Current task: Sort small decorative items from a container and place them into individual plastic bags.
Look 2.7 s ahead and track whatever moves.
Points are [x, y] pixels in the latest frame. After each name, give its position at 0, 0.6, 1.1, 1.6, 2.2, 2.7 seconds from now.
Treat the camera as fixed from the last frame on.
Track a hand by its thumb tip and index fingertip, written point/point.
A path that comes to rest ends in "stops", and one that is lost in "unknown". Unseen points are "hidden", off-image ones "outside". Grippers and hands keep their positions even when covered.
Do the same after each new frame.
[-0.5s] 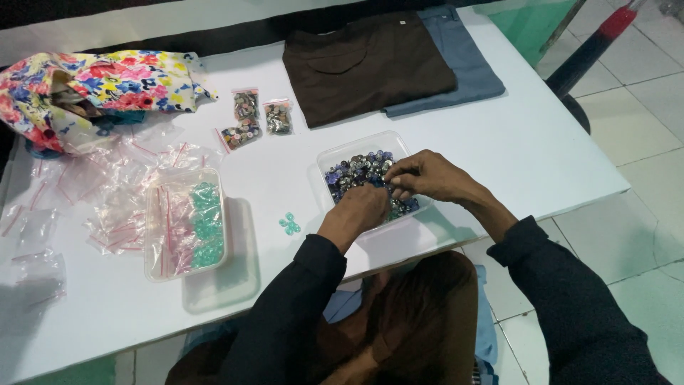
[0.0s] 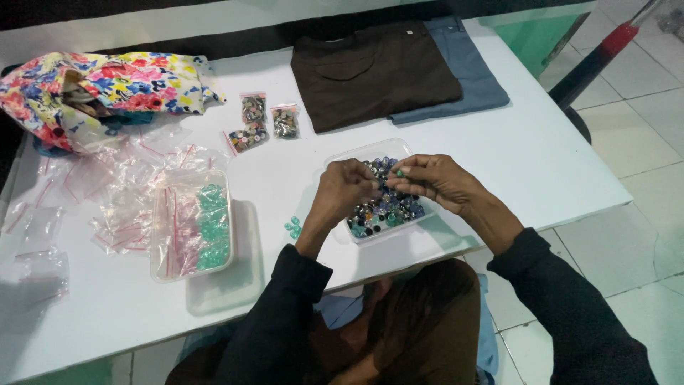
teal button: [400, 173] [396, 175] [369, 171] hidden hidden hidden
left hand: [379, 186]/[374, 181] [371, 157]/[375, 167] [357, 179]/[355, 164] [276, 251]/[273, 238] [284, 255]/[286, 236] [283, 246]/[276, 225]
right hand: [402, 170]/[393, 170] [417, 140]/[387, 166] [367, 179]/[363, 164] [291, 252]/[288, 244] [296, 255]/[295, 238] [294, 246]/[292, 222]

